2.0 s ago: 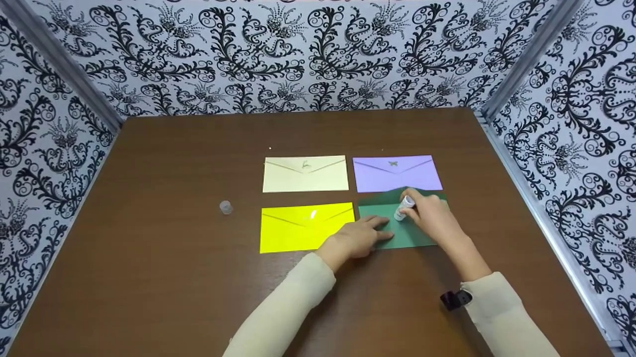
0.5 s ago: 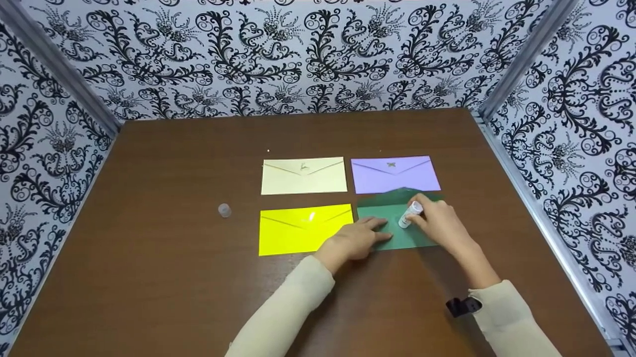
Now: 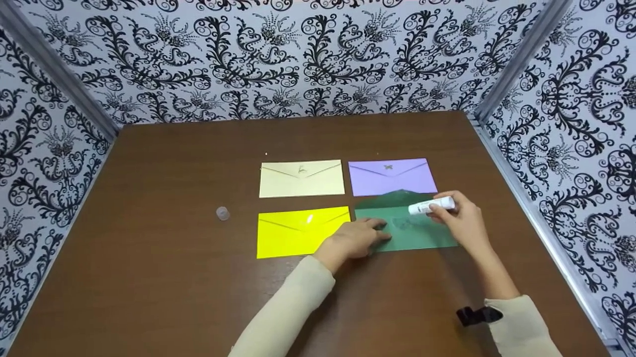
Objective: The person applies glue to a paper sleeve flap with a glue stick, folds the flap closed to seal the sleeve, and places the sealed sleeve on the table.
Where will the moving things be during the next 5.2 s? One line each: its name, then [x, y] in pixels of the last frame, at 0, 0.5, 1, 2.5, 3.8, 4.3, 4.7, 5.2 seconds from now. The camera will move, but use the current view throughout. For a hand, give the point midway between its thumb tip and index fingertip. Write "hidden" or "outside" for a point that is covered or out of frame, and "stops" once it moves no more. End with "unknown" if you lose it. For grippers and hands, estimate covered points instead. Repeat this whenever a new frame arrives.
white glue stick: [431, 205] [443, 201] [446, 201] [438, 205] [436, 204] [425, 195] [404, 189] [376, 195]
left hand: [385, 244] [399, 218] [398, 221] [406, 234] [417, 246] [399, 219] [388, 209] [375, 205]
right hand: [434, 205] [448, 201] [451, 200] [444, 205] [442, 204] [431, 196] [411, 190] [384, 198]

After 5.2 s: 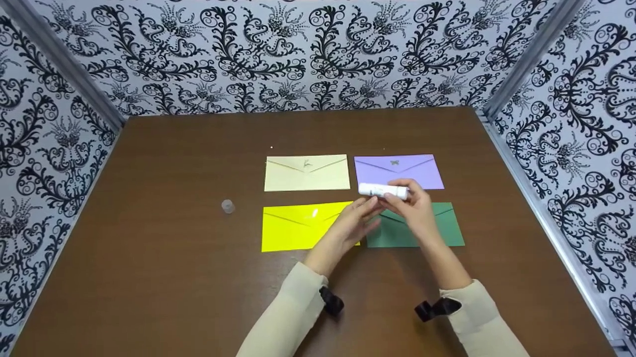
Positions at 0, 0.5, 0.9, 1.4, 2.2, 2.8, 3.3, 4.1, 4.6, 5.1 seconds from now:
white glue stick: [383, 190] [369, 196] [363, 196] [356, 198] [354, 199] stops
left hand: [381, 200] [368, 196] [362, 193] [356, 194] [355, 195] stops
right hand: [390, 194] [376, 201] [377, 201] [374, 202] [373, 206] stops

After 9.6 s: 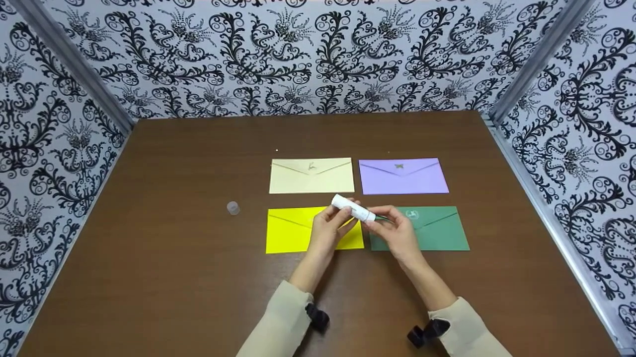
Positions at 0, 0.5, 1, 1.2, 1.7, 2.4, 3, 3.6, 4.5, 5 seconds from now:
translucent glue stick cap: [234, 208] [234, 208] [234, 208] [234, 208] hidden hidden [304, 191] [326, 199] [330, 205] [347, 209]
left hand: [352, 206] [349, 207] [340, 211] [322, 205] [267, 195] [248, 202] [305, 192] [328, 202] [335, 209] [351, 216]

